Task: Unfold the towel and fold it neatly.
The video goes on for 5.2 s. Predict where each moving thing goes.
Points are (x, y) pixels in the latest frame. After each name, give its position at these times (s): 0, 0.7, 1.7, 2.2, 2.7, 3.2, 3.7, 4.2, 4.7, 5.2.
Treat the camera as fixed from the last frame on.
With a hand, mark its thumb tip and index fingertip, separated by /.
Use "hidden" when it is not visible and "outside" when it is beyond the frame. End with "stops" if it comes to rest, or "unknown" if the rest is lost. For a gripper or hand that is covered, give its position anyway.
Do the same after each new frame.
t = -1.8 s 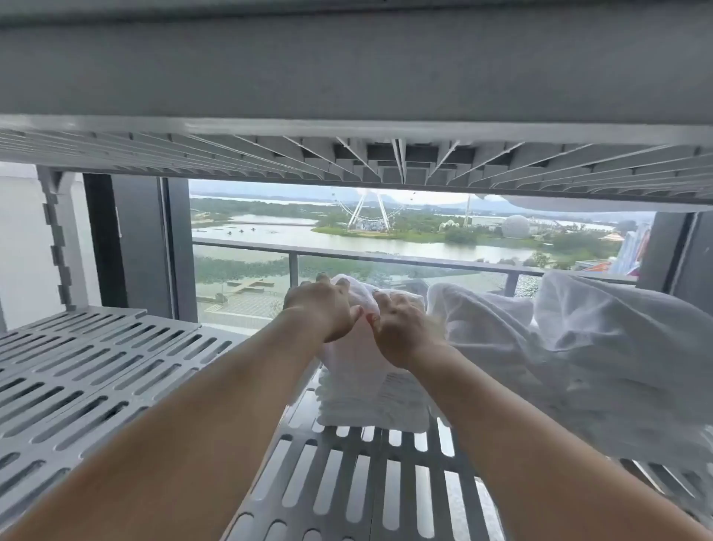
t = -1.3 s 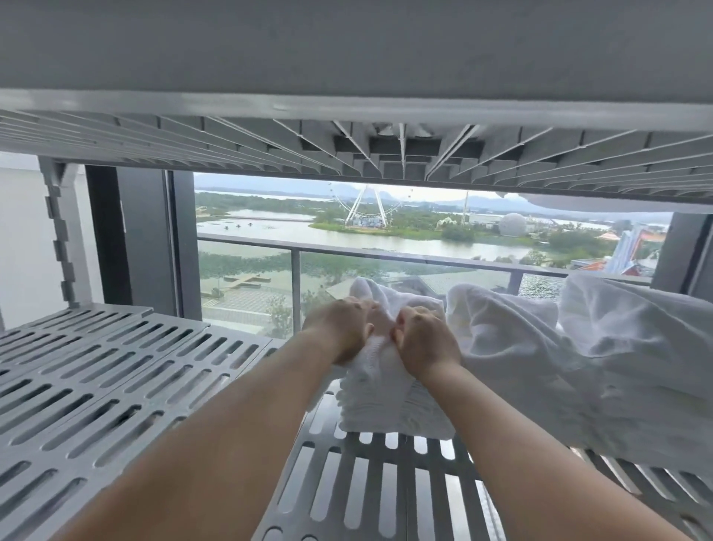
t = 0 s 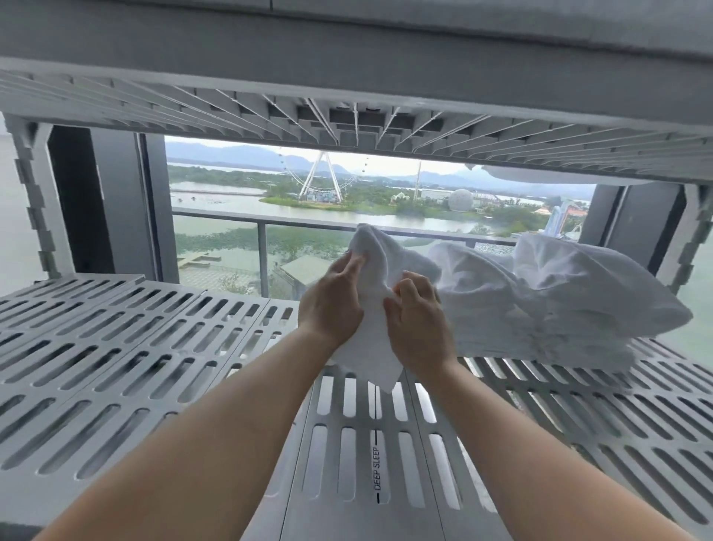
white towel: (373, 301) (360, 355) (314, 373) (284, 403) (228, 389) stops
white towel: (468, 279) (468, 279) (468, 279) (468, 279) (468, 279) (475, 277) (479, 278) (487, 291) (504, 327) (583, 459)
left hand: (351, 290)/(362, 247) (326, 399)/(335, 352) (305, 339)/(297, 315) (340, 339)/(341, 324) (453, 329)/(439, 306) (474, 306)/(458, 304) (464, 293)/(455, 297) (451, 339)/(466, 273) (483, 332)/(466, 330) (552, 398)/(505, 397)
right hand: (390, 301)/(395, 301) (387, 427)/(390, 423) (373, 387)/(372, 386) (385, 371)/(383, 382) (498, 312)/(500, 299) (502, 286)/(506, 275) (508, 284)/(502, 275) (487, 335)/(483, 340) (533, 334)/(538, 322) (594, 405)/(564, 391)

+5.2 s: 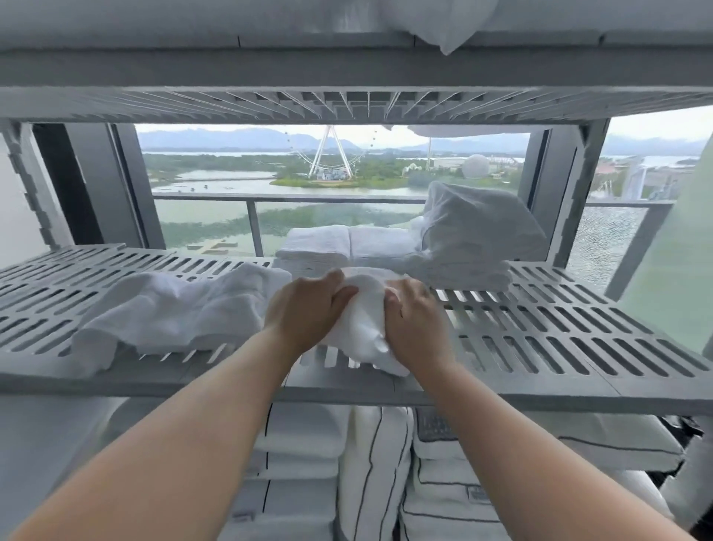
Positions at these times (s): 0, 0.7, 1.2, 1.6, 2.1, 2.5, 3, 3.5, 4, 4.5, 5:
white towel: (362, 318) (375, 294) (350, 316) stops
white towel: (481, 225) (481, 225) (481, 225) (481, 225) (472, 224) (470, 236) (478, 249) (480, 269) (480, 304) (506, 307) (506, 307)
left hand: (352, 284)/(332, 289) (345, 255)/(346, 255) (393, 245)/(391, 256) (442, 214)/(427, 216) (460, 226)/(460, 210) (471, 233)/(477, 220) (478, 269)/(490, 259) (510, 305)/(524, 268) (557, 317)/(543, 312) (459, 320)/(449, 321) (316, 308)/(316, 300)
right hand: (392, 290)/(390, 289) (434, 264)/(429, 269) (467, 236)/(455, 241) (497, 243)/(500, 224) (505, 247)/(507, 223) (526, 255)/(517, 227) (536, 284)/(526, 262) (582, 315)/(562, 303) (648, 336)/(622, 328) (503, 340)/(492, 333) (377, 312)/(375, 298)

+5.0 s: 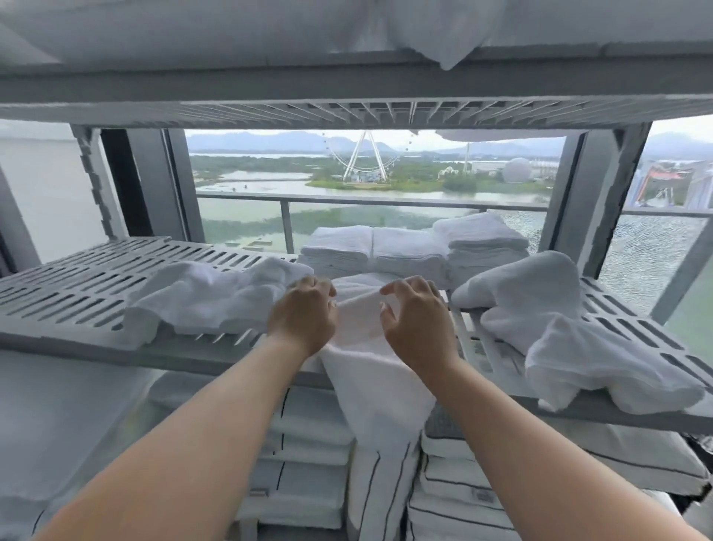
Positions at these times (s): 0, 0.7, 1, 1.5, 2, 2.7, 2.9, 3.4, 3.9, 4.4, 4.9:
white towel: (217, 298) (240, 299) (235, 303) (235, 311) (231, 305) (230, 305) (237, 305) (225, 304) (209, 294) (211, 307) (195, 300)
left hand: (330, 299)/(332, 293) (253, 292)/(248, 275) (252, 284)/(244, 268) (254, 285)/(248, 280) (249, 286)/(255, 283) (243, 278)/(246, 273) (236, 276)/(233, 268) (206, 282)/(200, 277) (186, 255)/(170, 254) (206, 285)/(214, 280) (207, 316)/(237, 294)
right hand: (386, 306)/(385, 293) (296, 275)/(293, 256) (284, 272)/(289, 268) (288, 277)/(280, 267) (287, 282)/(278, 266) (289, 278)/(282, 264) (289, 276)/(294, 265) (281, 283)/(280, 284) (243, 246)/(254, 254) (270, 288)/(278, 284) (241, 282)/(245, 289)

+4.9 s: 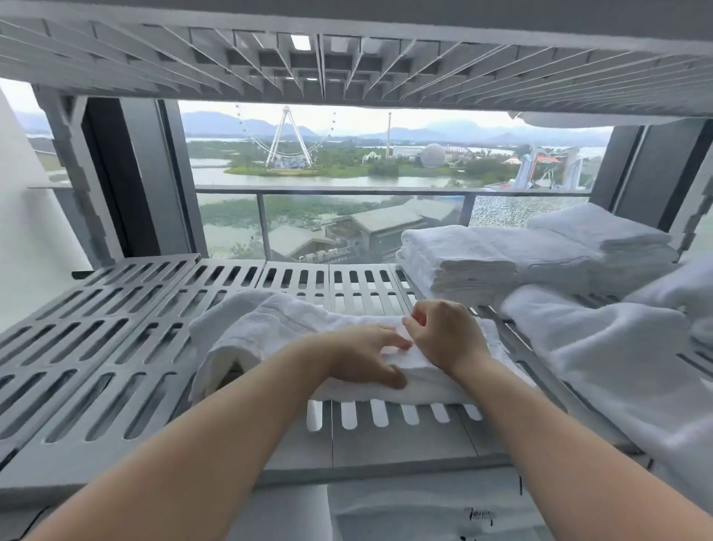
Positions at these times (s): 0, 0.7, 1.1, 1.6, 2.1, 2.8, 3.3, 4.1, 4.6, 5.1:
white towel: (340, 351) (359, 352) (372, 386) (400, 410) (388, 375) (381, 389) (388, 388) (378, 398) (350, 400) (347, 388)
left hand: (404, 379)/(412, 338) (387, 366)/(370, 369) (391, 364)/(361, 386) (421, 316)/(380, 324) (400, 277)/(384, 261) (385, 295)/(392, 286) (373, 282)/(379, 286) (337, 316)/(319, 284) (211, 326)/(259, 324) (245, 326)/(239, 340)
right hand: (408, 318)/(415, 328) (437, 372)/(440, 373) (459, 369)/(484, 398) (472, 303)/(485, 319) (452, 262)/(459, 265) (469, 301)/(465, 297) (444, 307)/(449, 308) (359, 330)/(362, 298) (306, 333)/(300, 313) (331, 275)/(335, 289)

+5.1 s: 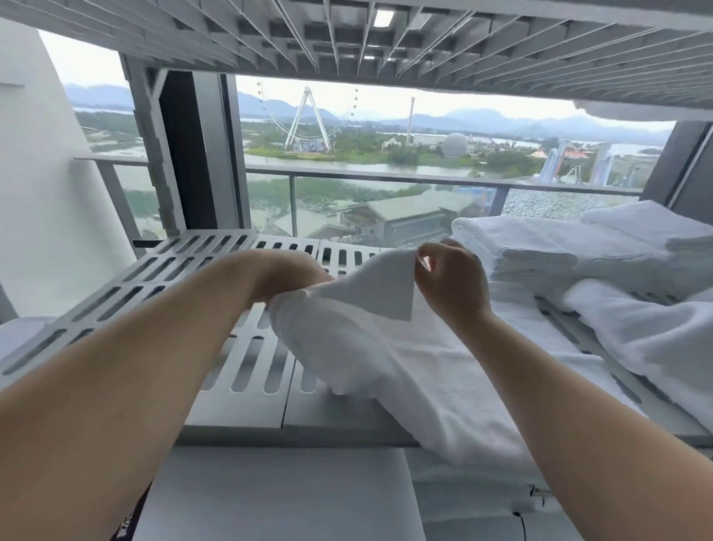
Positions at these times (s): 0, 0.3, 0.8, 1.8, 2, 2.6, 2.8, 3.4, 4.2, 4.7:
white towel: (429, 363) (422, 356) (399, 379) (393, 374) (402, 370) (402, 370) (397, 370) (389, 368) (379, 367) (378, 364)
left hand: (332, 298)/(327, 310) (331, 282)/(319, 319) (336, 289)/(319, 274) (281, 286)/(265, 267) (270, 283)/(288, 275) (291, 274)/(281, 275) (299, 277)/(287, 279) (281, 268)/(281, 271) (262, 263)/(266, 266) (276, 266)/(267, 262)
right hand: (414, 255)/(416, 269) (392, 249)/(387, 251) (366, 260)/(364, 264) (364, 296)/(355, 298) (367, 300)/(362, 298) (371, 285)/(362, 276) (360, 285)/(354, 281) (342, 273)/(348, 273) (326, 278)/(332, 279) (330, 273)/(332, 275)

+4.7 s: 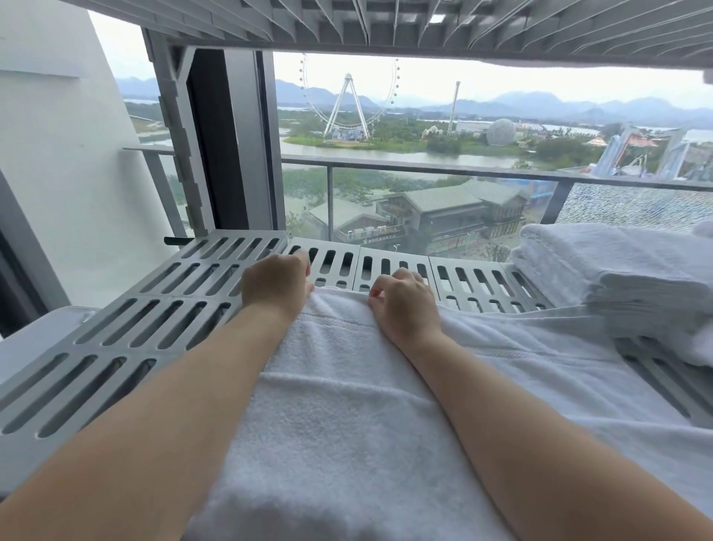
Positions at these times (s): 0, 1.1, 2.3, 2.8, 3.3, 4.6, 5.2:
white towel: (429, 413) (453, 417) (470, 445) (440, 423) (442, 424) (462, 438) (460, 433)
left hand: (309, 281)/(299, 276) (327, 310)/(332, 314) (381, 423)/(364, 394) (513, 382)/(488, 368) (510, 401)/(496, 352) (454, 401)/(398, 422) (462, 402)/(414, 349)
right hand: (373, 293)/(375, 294) (402, 313)/(388, 311) (477, 423)/(490, 421) (527, 376)/(529, 399) (584, 404)/(598, 432) (522, 391)/(524, 365) (523, 404)/(529, 364)

